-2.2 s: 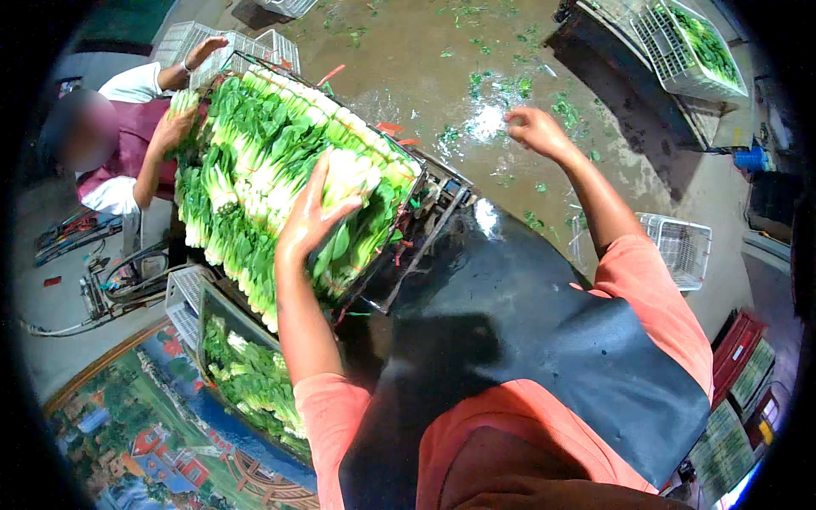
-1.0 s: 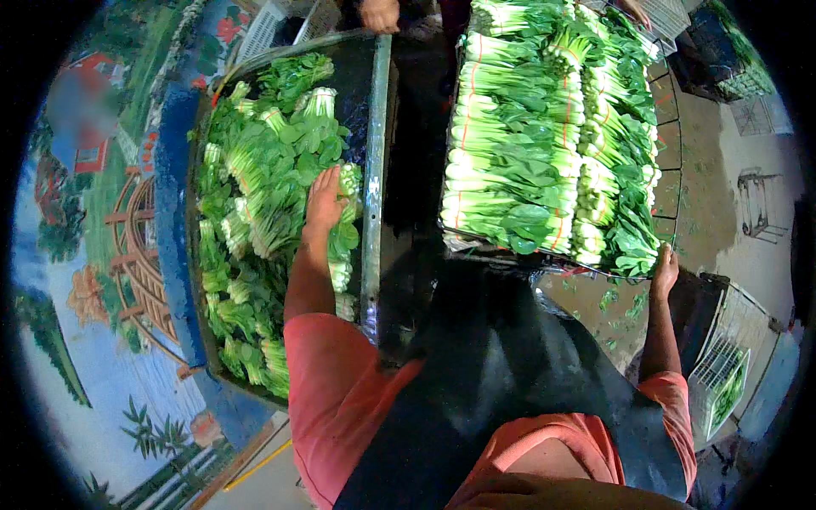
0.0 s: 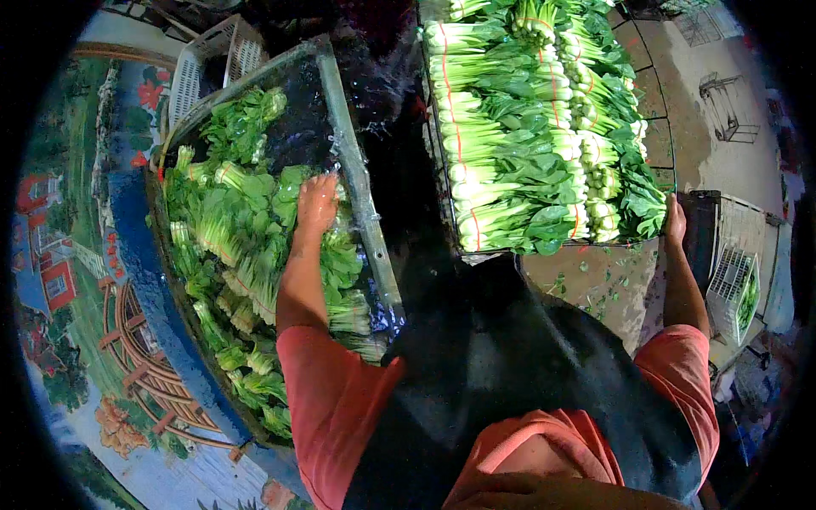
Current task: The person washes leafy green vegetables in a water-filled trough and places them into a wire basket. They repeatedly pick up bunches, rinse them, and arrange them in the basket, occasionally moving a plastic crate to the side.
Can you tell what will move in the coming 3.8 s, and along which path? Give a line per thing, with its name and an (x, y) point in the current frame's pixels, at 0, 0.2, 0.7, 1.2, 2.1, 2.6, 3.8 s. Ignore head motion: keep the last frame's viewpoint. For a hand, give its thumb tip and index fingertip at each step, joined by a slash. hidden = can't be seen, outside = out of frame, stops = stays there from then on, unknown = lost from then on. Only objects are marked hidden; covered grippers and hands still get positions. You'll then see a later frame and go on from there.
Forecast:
bok choy bunch: (335, 223) (305, 184) (584, 106) (643, 184) (645, 196) stops
bok choy bunch: hidden hidden hidden hidden (395, 241) (341, 238) (490, 77)
left hand: (332, 198)/(331, 171) (315, 192)/(287, 163) (559, 99)/(507, 19) (644, 169)/(651, 129) (553, 150)/(553, 122) (343, 217)/(326, 214) (431, 100)/(383, 40)
right hand: (672, 193)/(666, 198) (671, 192)/(664, 197) (654, 193)/(657, 190) (649, 195)/(655, 187) (659, 197)/(658, 191) (673, 192)/(664, 193) (655, 196)/(653, 197)

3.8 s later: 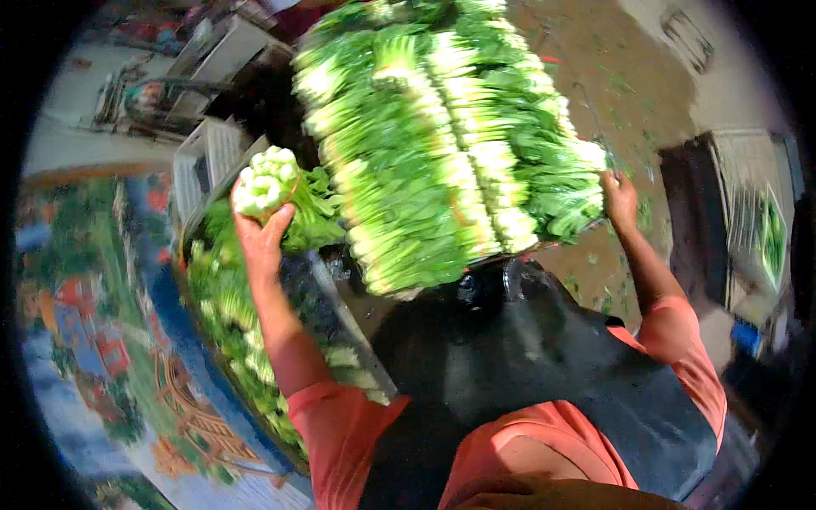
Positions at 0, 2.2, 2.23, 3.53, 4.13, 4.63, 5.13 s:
bok choy bunch: hidden (306, 304) (313, 306) (262, 277) (458, 183) (546, 234) (566, 176)
left hand: (295, 201)/(257, 170) (317, 286)/(300, 280) (320, 285)/(303, 279) (276, 284)/(241, 288) (465, 185)/(420, 124) (541, 227)/(516, 188) (575, 151)/(540, 120)
right hand: (609, 173)/(613, 174) (638, 153)/(647, 152) (639, 153)/(647, 151) (631, 163)/(629, 166) (510, 204)/(495, 98) (547, 205)/(541, 156) (576, 139)/(578, 102)

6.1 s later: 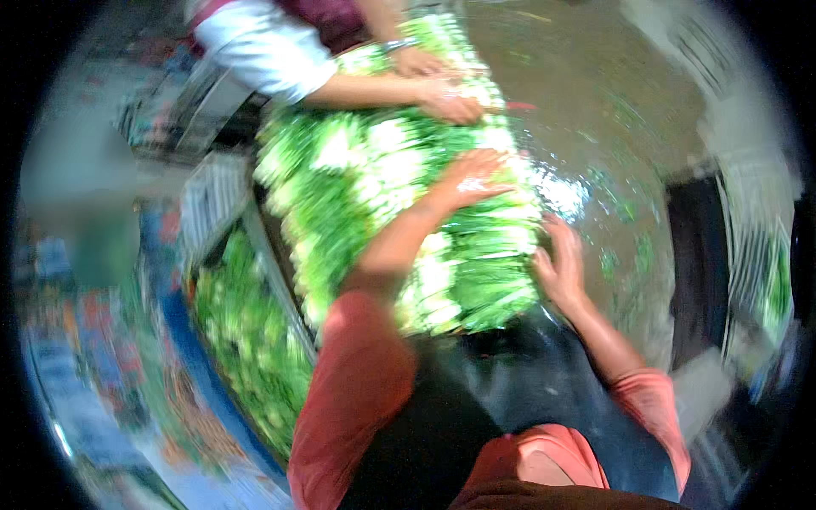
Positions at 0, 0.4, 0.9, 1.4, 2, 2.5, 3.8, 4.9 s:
bok choy bunch: (491, 204) (499, 180) hidden hidden hidden hidden hidden hidden
bok choy bunch: hidden hidden (302, 306) (293, 321) (219, 337) (301, 237) (475, 190) (547, 294)
left hand: (507, 190)/(509, 153) (303, 263)/(295, 261) (290, 304)/(292, 325) (293, 319)/(286, 333) (203, 360)/(194, 334) (241, 255)/(255, 214) (475, 230)/(426, 172) (322, 318)/(309, 305)
right hand: (536, 250)/(542, 222) (556, 233)/(564, 211) (580, 217)/(590, 202) (580, 217)/(583, 200) (563, 225)/(566, 206) (441, 278)/(440, 246) (459, 234)/(472, 172) (537, 295)/(538, 267)

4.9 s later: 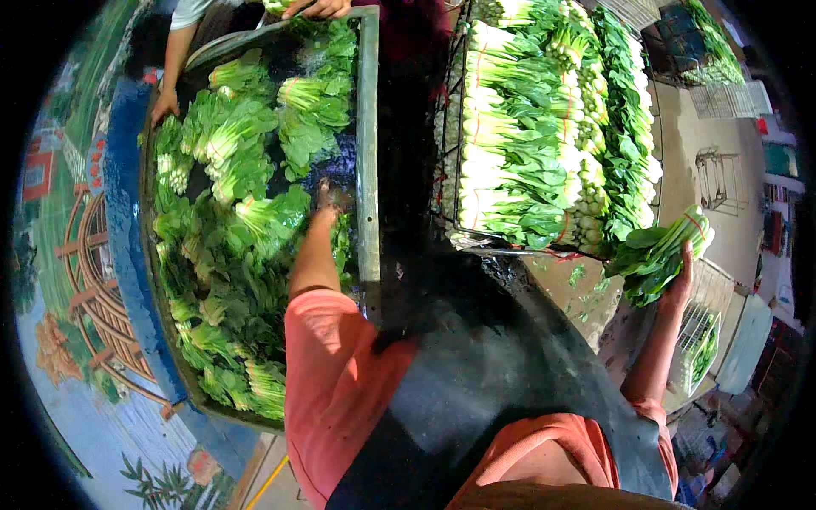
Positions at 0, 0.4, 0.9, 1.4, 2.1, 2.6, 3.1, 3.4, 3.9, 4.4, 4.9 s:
bok choy bunch: (663, 252) (654, 242) (635, 222) (604, 233) stops
bok choy bunch: (335, 210) (317, 172) (558, 204) (537, 215) (541, 229) stops
bok choy bunch: hidden hidden hidden hidden (285, 234) (318, 205) (309, 184) (346, 149) (578, 150) (637, 199) (661, 205)
bok choy bunch: hidden hidden hidden hidden hidden hidden hidden hidden (259, 171) (332, 209) (328, 148)
left hand: (346, 195)/(331, 173) (338, 190)/(297, 152) (534, 219)/(580, 191) (561, 255)/(575, 211) (348, 177)/(312, 168) (318, 209)/(303, 179) (329, 196)/(295, 156) (384, 185)/(310, 122) (282, 199)/(262, 179) (312, 207)/(318, 172) (340, 172)/(313, 123)
right hand: (689, 244)/(676, 231) (681, 235)/(671, 222) (638, 244)/(660, 203) (588, 259)/(601, 210) (608, 235)/(620, 191) (608, 247)/(617, 215) (525, 197)/(525, 159) (354, 197)/(356, 110) (594, 143)/(580, 113) (655, 189)/(646, 174) (656, 222)/(677, 182)

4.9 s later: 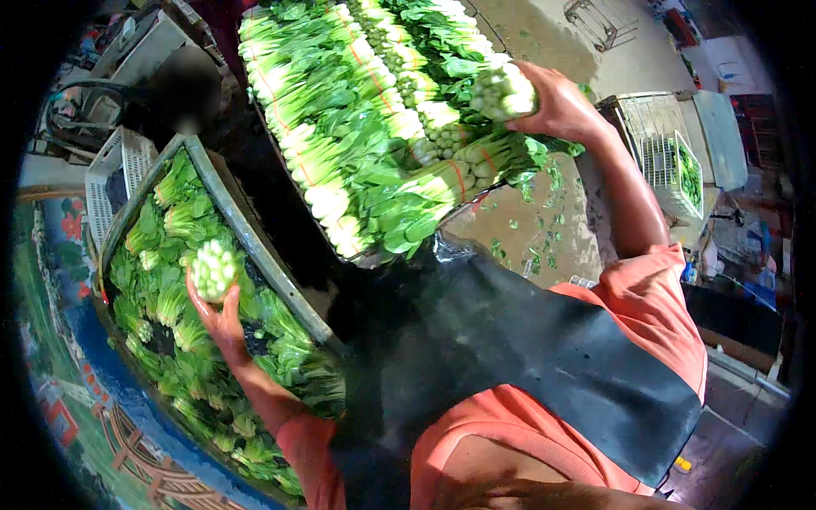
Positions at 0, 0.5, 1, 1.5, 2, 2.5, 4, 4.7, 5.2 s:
bok choy bunch: (509, 99) (489, 152) (497, 152) (497, 152) (497, 152) (497, 152) (497, 152) hidden hidden
bok choy bunch: (216, 274) (420, 199) stops
bok choy bunch: hidden hidden (279, 329) (278, 308) (284, 319) (238, 324) (488, 39) (458, 97) hidden
bok choy bunch: hidden hidden (215, 262) (215, 262) (215, 262) (215, 262) (201, 222) (384, 148) (402, 130)
left hand: (235, 284)/(195, 264) (438, 166)/(418, 119) (330, 217)/(300, 198) (279, 299)/(265, 305) (296, 321)/(278, 287) (256, 323)/(229, 305) (229, 228)/(168, 207) (411, 123)/(397, 93) (315, 345)/(312, 329)
right hand: (516, 119)/(511, 65) (459, 153)/(447, 106) (477, 129)/(461, 84) (460, 127)/(443, 90) (458, 143)/(442, 106) (313, 265)/(272, 220) (492, 62)/(497, 24) (445, 104)/(436, 83) (483, 73)/(477, 54)

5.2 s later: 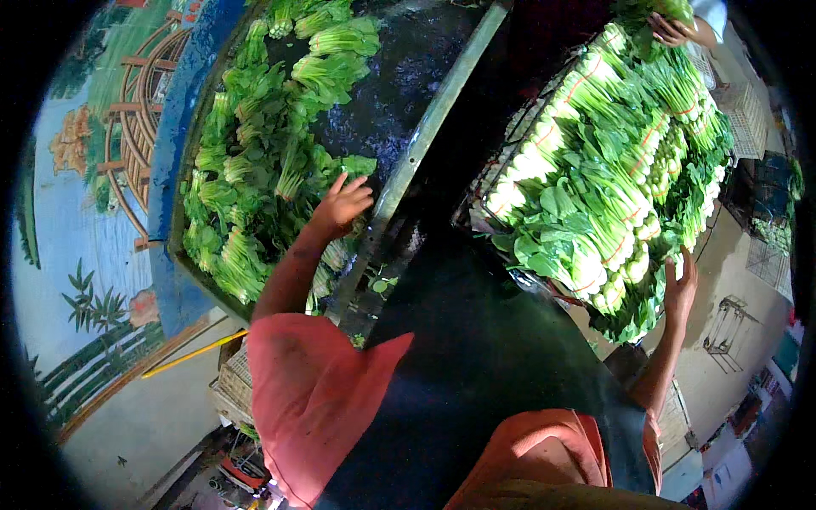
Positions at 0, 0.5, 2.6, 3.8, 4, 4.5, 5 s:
bok choy bunch: (342, 191) (369, 178) (709, 279) (676, 212) (685, 213) (684, 209) hidden
bok choy bunch: hidden hidden (366, 72) (621, 161) (634, 173) (637, 168) hidden
bok choy bunch: hidden hidden hidden hidden (376, 176) (376, 176) (391, 154)
left hand: (360, 206)/(376, 197) (367, 176)/(371, 155) (384, 93)/(332, 47) (649, 188)/(646, 172) (654, 187)/(659, 164) (350, 148)/(329, 145) (373, 136)/(368, 130)
right hand: (672, 258)/(684, 246) (651, 228)/(664, 211) (720, 294)/(723, 265) (653, 210)/(670, 194) (671, 220)/(688, 200) (658, 215)/(673, 188) (628, 203)/(638, 179)

